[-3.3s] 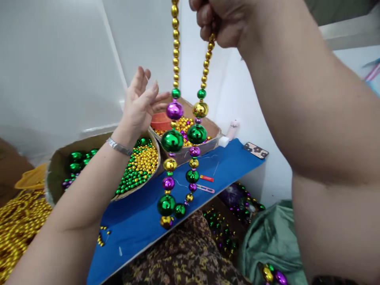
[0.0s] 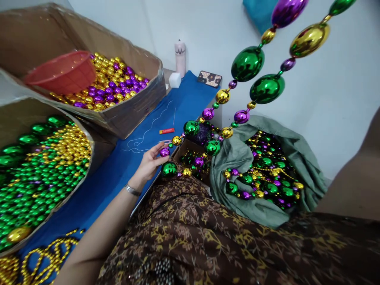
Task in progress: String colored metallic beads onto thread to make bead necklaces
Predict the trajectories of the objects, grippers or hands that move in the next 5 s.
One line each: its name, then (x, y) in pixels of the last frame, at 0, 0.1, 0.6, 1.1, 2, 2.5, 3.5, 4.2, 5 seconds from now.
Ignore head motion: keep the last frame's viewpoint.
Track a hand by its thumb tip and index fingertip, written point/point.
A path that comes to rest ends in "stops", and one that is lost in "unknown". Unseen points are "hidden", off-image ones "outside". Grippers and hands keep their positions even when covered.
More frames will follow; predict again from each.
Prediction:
green, purple and gold bead necklace: (243, 99) (254, 99) (264, 136) (272, 161) (256, 170) (256, 170) hidden hidden hidden
white thread: (148, 133) (148, 133) (148, 133) (148, 133) (148, 133) (148, 133) (148, 133) (61, 182) (40, 253)
long gold bead strand: (39, 261) (39, 261) (39, 261) (39, 261) (39, 261) (39, 261) (39, 261) (39, 261) outside
left hand: (171, 156)/(167, 142) (177, 157)/(173, 142) (219, 168)/(219, 148) (173, 151)/(172, 138) (132, 159)/(133, 150) (112, 175)/(116, 166) (101, 183)/(119, 175) (95, 203)/(100, 199) (82, 210)/(89, 209)

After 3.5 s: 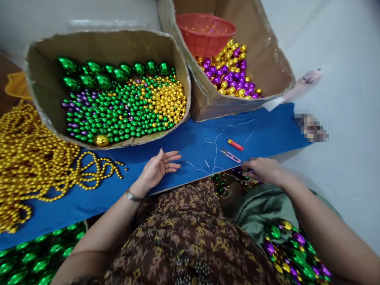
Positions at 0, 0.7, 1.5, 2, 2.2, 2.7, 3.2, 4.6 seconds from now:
white thread: (215, 146) (206, 146) (170, 156) (187, 155) (196, 155) (196, 148) (199, 147) (199, 146)
long gold bead strand: (39, 162) (39, 162) (7, 193) outside outside outside outside outside
left hand: (163, 148)/(177, 152) (143, 160)/(146, 157) (132, 158)/(135, 160) (129, 162)/(137, 161) (108, 157)/(119, 159) (134, 159)/(140, 161) (144, 159)/(147, 161) (156, 159)/(159, 162)
right hand: (240, 170)/(241, 170) (176, 163)/(179, 166) (172, 167)/(175, 163) (150, 174)/(154, 169) (148, 175)/(151, 177) (157, 160)/(156, 161) (157, 168)/(156, 169) (163, 162)/(160, 162)

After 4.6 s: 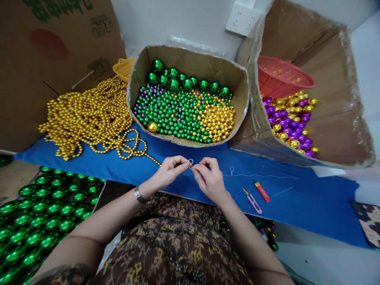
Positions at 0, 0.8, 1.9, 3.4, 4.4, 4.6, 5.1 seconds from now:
short gold bead strand: hidden hidden hidden (193, 184) (194, 182) (198, 169) (205, 171)
long gold bead strand: (89, 120) (88, 117) (91, 117) (122, 122) (100, 124) (92, 120) (90, 119)
left hand: (192, 164)/(191, 168) (189, 164)/(190, 167) (186, 168)/(188, 165) (158, 177)/(160, 174) (157, 172)/(156, 174) (160, 160)/(160, 161) (172, 165)/(169, 166)
right hand: (194, 169)/(191, 168) (193, 169)/(192, 164) (208, 164)/(205, 159) (228, 190)/(231, 193) (229, 185)/(234, 189) (231, 174)/(235, 178) (233, 173)/(238, 176)

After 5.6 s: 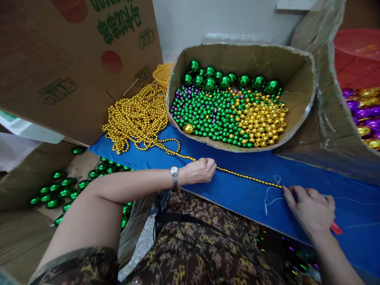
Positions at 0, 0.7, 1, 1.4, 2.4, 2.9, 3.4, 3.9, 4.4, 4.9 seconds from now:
white thread: (277, 183) (263, 178) (259, 164) (255, 170) (232, 161) (273, 174) (374, 215) (355, 226) (353, 214) (354, 213)
short gold bead strand: (248, 177) (246, 174) (288, 177) (337, 187) (337, 187) (337, 187) (260, 188) (281, 185) stops
long gold bead strand: (138, 119) (146, 120) (155, 121) (158, 126) (145, 117) (156, 123) stops
pink thread snips: (320, 229) (320, 229) (320, 229) (323, 224) (251, 170) (295, 186) hidden hidden outside (377, 266)
left hand: (210, 169)/(207, 169) (202, 156)/(193, 156) (192, 149)/(187, 150) (192, 149)/(187, 149) (191, 145)/(184, 146) (201, 146)/(196, 142) (314, 191)/(308, 197) (304, 211)/(294, 210) (314, 221)/(306, 223) (314, 219)/(305, 218)
right hand: (285, 186)/(291, 190) (236, 166)/(233, 166) (319, 176)/(306, 174) (314, 219)/(316, 211) (245, 171)/(246, 167) (287, 180)/(284, 178) (334, 201)/(326, 197) outside (363, 269)/(350, 245) (307, 228)/(303, 215)

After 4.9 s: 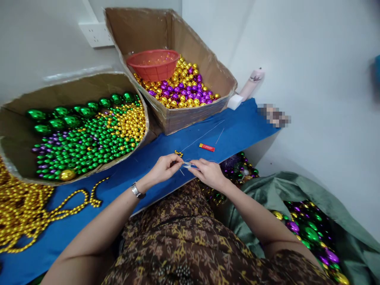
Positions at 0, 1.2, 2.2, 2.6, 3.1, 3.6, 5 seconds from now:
white thread: (190, 146) (188, 146) (179, 149) (181, 142) (186, 140) (185, 140) (181, 140)
short gold bead strand: (179, 154) (179, 154) (161, 154) (162, 157) (164, 156) (170, 152) (169, 153)
pink thread snips: (191, 165) (192, 165) (225, 174) (213, 167) (191, 164) (198, 167) (198, 167)
long metal needle: (220, 137) (220, 137) (220, 137) (220, 137) (220, 137) (220, 134) (156, 166)
left hand: (182, 163)/(183, 165) (179, 163)/(180, 166) (130, 100)/(130, 106) (126, 121)/(126, 124) (143, 165)/(145, 167) (150, 167)/(151, 169) (149, 167)/(150, 168)
right hand: (189, 169)/(189, 163) (191, 168)/(190, 163) (222, 177)/(226, 178) (212, 171)/(212, 167) (190, 168)/(192, 163) (218, 141)/(216, 143) (159, 168)/(155, 169)

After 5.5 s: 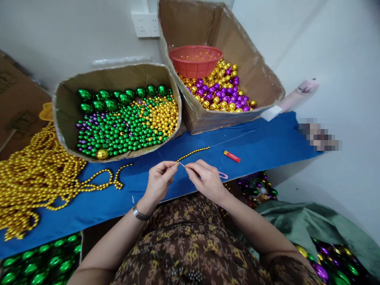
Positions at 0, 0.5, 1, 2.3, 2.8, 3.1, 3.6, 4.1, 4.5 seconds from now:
white thread: (217, 144) (216, 144) (209, 145) hidden hidden hidden hidden hidden hidden
short gold bead strand: (193, 152) (193, 152) (178, 160) (214, 147) (214, 142) stops
long metal needle: (185, 165) (182, 169) (182, 156) (161, 157) (158, 154) (158, 144) (156, 143) (160, 146) (150, 146)
small green bead: hidden hidden hidden hidden hidden (139, 127) (138, 132) (168, 152) (162, 154)
large gold bead: (102, 154) (102, 154) (102, 154) (102, 154) (102, 154) (102, 154) (102, 154) (112, 147) (121, 140)
left hand: (178, 165)/(177, 165) (180, 164)/(179, 165) (171, 155)/(169, 157) (108, 150)/(111, 148) (136, 133)/(137, 132) (138, 124)/(142, 125) (135, 127)/(143, 128) (113, 149)/(106, 147) (119, 134)/(127, 136)
right hand: (187, 169)/(183, 167) (184, 171)/(180, 171) (191, 150)/(186, 151) (174, 168)/(169, 169) (171, 165)/(166, 165) (172, 158)/(167, 156) (171, 156)/(165, 154) (172, 155)/(170, 155) (168, 157)/(165, 157)

